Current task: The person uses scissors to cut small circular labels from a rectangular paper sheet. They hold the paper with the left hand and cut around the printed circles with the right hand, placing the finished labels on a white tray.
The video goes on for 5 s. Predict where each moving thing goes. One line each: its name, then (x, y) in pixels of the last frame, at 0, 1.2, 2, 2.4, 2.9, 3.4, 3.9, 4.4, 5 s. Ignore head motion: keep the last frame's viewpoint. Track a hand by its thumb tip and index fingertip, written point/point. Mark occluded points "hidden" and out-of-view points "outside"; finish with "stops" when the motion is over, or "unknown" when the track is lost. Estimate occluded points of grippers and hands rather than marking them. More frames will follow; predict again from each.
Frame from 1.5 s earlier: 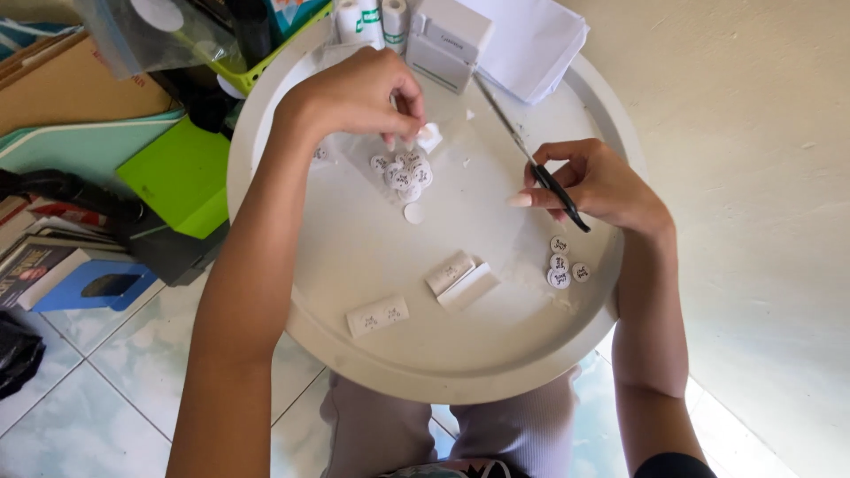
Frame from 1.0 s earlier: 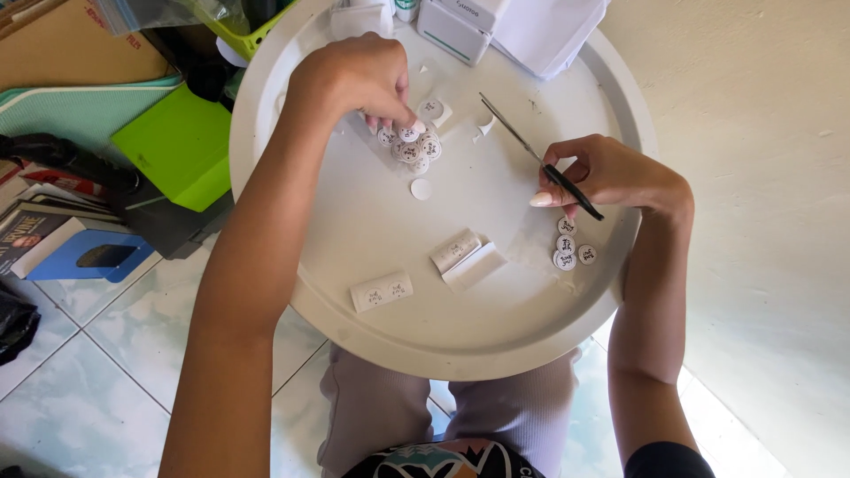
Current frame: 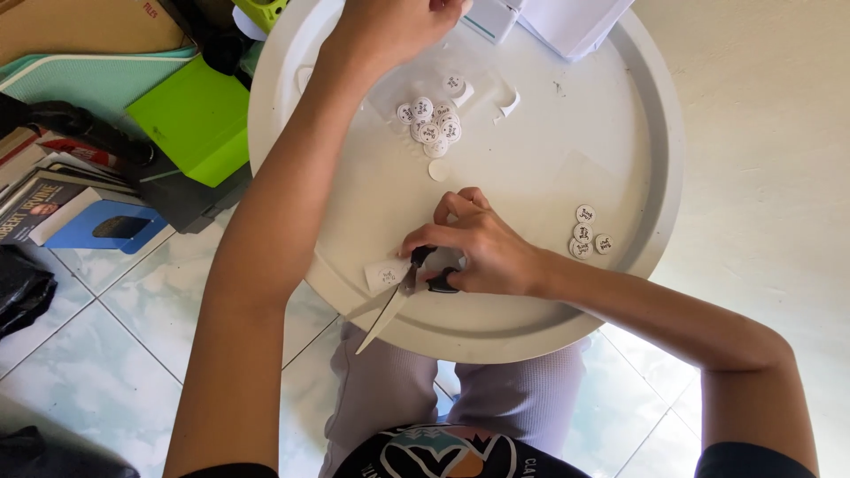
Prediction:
black-handled scissors: (405, 285) (734, 68) outside (596, 85) (587, 91) (576, 97) (581, 96) (576, 101) (573, 101)
white paper strip with printed round labels: (390, 274) (596, 33) outside outside outside outside outside stops
left hand: (454, 3)/(425, 21) (564, 45)/(568, 25) (553, 27)/(574, 1) (550, 3)/outside (562, 11)/outside (558, 24)/outside (565, 34)/outside stops
right hand: (422, 277)/(409, 250) (608, 75)/(676, 45) (602, 43)/(625, 3) (582, 161)/(559, 113) (575, 167)/(562, 120) (571, 168)/(555, 124) (584, 171)/(553, 130) (578, 175)/(545, 133) (577, 175)/(547, 134)

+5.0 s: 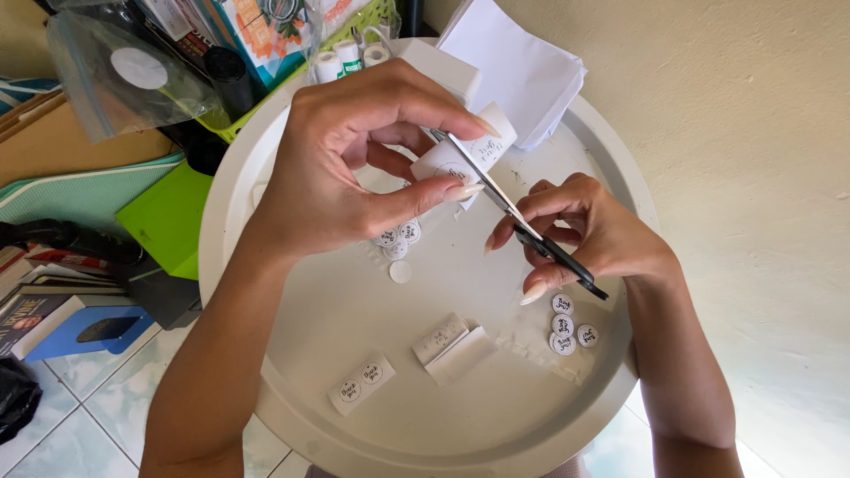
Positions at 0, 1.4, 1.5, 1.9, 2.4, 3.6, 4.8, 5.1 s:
black-handled scissors: (515, 216) (516, 212) (515, 211) (517, 205) (549, 167) (622, 125) (636, 80) (639, 81)
white paper strip with printed round labels: (464, 151) (452, 149) (451, 150) (449, 154) (437, 134) (518, 166) (489, 120) (491, 124)
small square paper piece with one label: hidden hidden hidden hidden (467, 87) (480, 276) stops
left hand: (473, 180)/(475, 136) (470, 178)/(472, 134) (468, 177)/(470, 135) (466, 181)/(472, 140) (461, 149)/(458, 98) (508, 176)/(503, 125) (485, 140)/(448, 123) (487, 142)/(451, 126)
right hand: (528, 297)/(495, 247) (511, 279)/(503, 243) (511, 278)/(503, 242) (512, 276)/(506, 240) (523, 220)/(534, 199) (537, 183)/(564, 118) (546, 122)/(549, 77) (536, 130)/(541, 81)

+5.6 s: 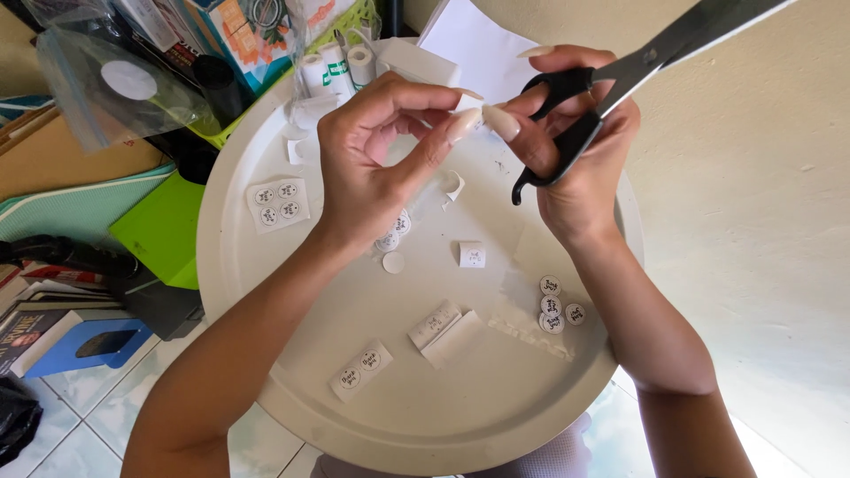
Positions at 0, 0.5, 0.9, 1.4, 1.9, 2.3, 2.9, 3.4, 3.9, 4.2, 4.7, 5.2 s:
black-handled scissors: (624, 77) (485, 131) (467, 148) (475, 155) (474, 159) (474, 163) (476, 165) (473, 169) (472, 170) (472, 170) (473, 172) (468, 162)
white paper strip with printed round labels: (467, 109) (435, 96) (440, 102) (449, 108) (450, 118) (455, 122) (455, 130) (450, 130) (450, 132) (449, 132) (447, 135) (438, 125)
left hand: (459, 123)/(456, 102) (411, 107)/(407, 99) (420, 115)/(415, 95) (426, 119)/(417, 93) (426, 126)/(418, 112) (426, 130)/(422, 115) (436, 138)/(420, 124) (429, 134)/(416, 127) (430, 137)/(413, 127) (432, 138)/(411, 128) (426, 143)/(413, 131) (418, 132)/(404, 119)
right hand: (491, 112)/(536, 71) (432, 213)/(423, 162) (425, 235)/(420, 179) (429, 243)/(421, 182) (422, 244)/(426, 181) (422, 239)/(437, 187) (422, 243)/(462, 204) (419, 245)/(437, 192) (418, 246)/(434, 198) (420, 251)/(433, 196) (421, 251)/(428, 197) (419, 247)/(426, 200)

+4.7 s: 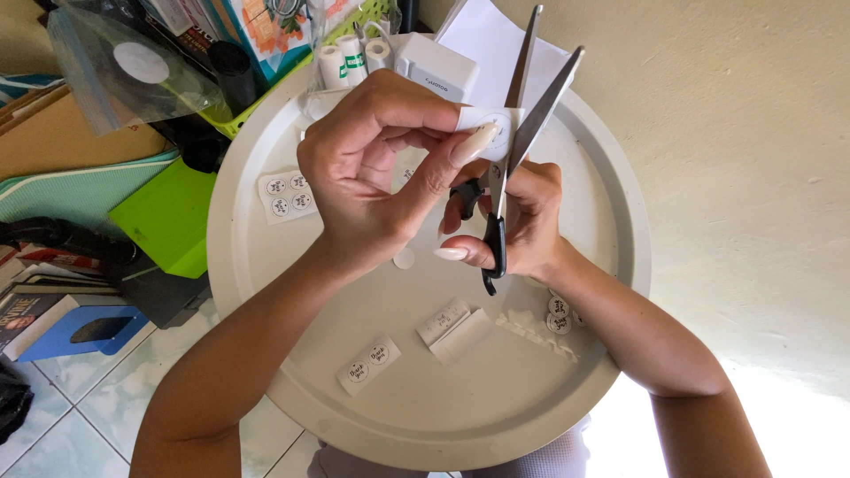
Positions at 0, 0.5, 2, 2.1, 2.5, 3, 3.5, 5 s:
black-handled scissors: (499, 171) (496, 160) (483, 155) (482, 155) (481, 158) (478, 161) (474, 160) (467, 161)
white paper strip with printed round labels: (487, 133) (479, 121) (449, 105) (447, 106) (446, 103) (439, 106) (430, 105) (410, 102)
left hand: (465, 140)/(453, 127) (459, 128)/(445, 115) (430, 103)/(431, 88) (426, 100)/(427, 90) (419, 97)/(424, 81) (419, 89)/(420, 73) (405, 85)/(411, 69) (389, 82)/(320, 13)

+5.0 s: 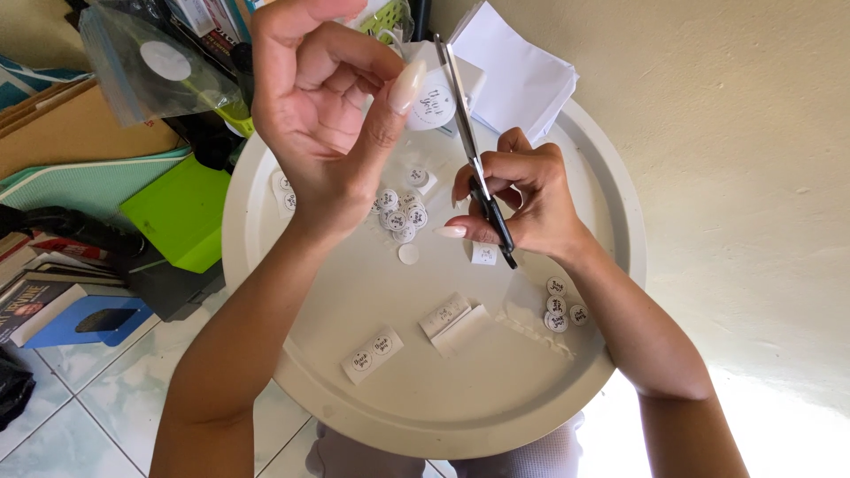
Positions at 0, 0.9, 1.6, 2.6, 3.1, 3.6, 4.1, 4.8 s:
black-handled scissors: (474, 159) (483, 153) (492, 156) (491, 155) (488, 155) (485, 157) (484, 153) (477, 153)
white paper strip with printed round labels: (429, 98) (448, 80) (455, 96) (452, 92) (446, 91) (438, 88) (438, 86) (432, 80)
left hand: (411, 80)/(355, 18) (447, 112)/(432, 101) (459, 111)/(429, 127) (454, 104)/(416, 128) (442, 102)/(417, 120) (432, 96)/(411, 115) (414, 92)/(400, 106) (437, 98)/(416, 119)

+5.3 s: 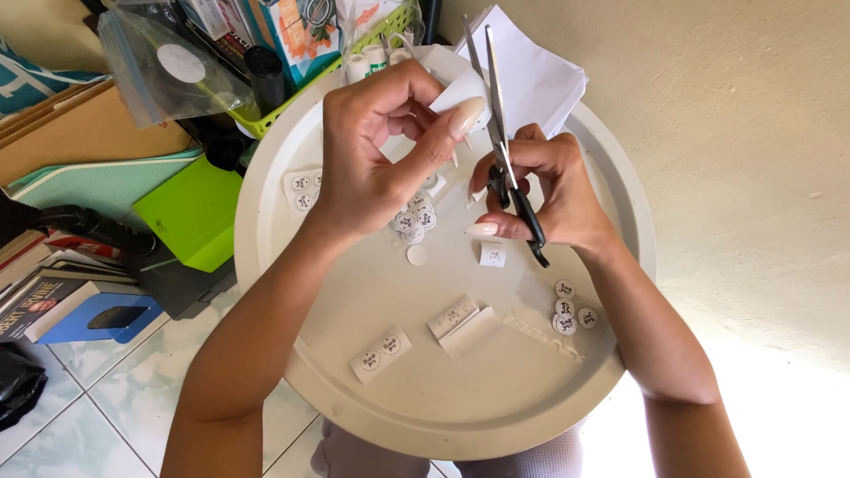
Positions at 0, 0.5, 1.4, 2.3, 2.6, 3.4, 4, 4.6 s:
black-handled scissors: (502, 155) (505, 156) (506, 153) (496, 154) (495, 154) (492, 155) (486, 162) (490, 162)
left hand: (471, 112)/(439, 138) (473, 112)/(441, 139) (450, 105)/(433, 129) (460, 104)/(430, 135) (455, 104)/(428, 133) (445, 99)/(423, 131) (454, 106)/(433, 130) (464, 114)/(441, 142)
right hand: (475, 229)/(479, 198) (480, 234)/(490, 200) (484, 229)/(491, 198) (474, 228)/(486, 198) (472, 227)/(485, 199) (467, 228)/(485, 197) (454, 241)/(466, 206) (454, 236)/(464, 201)

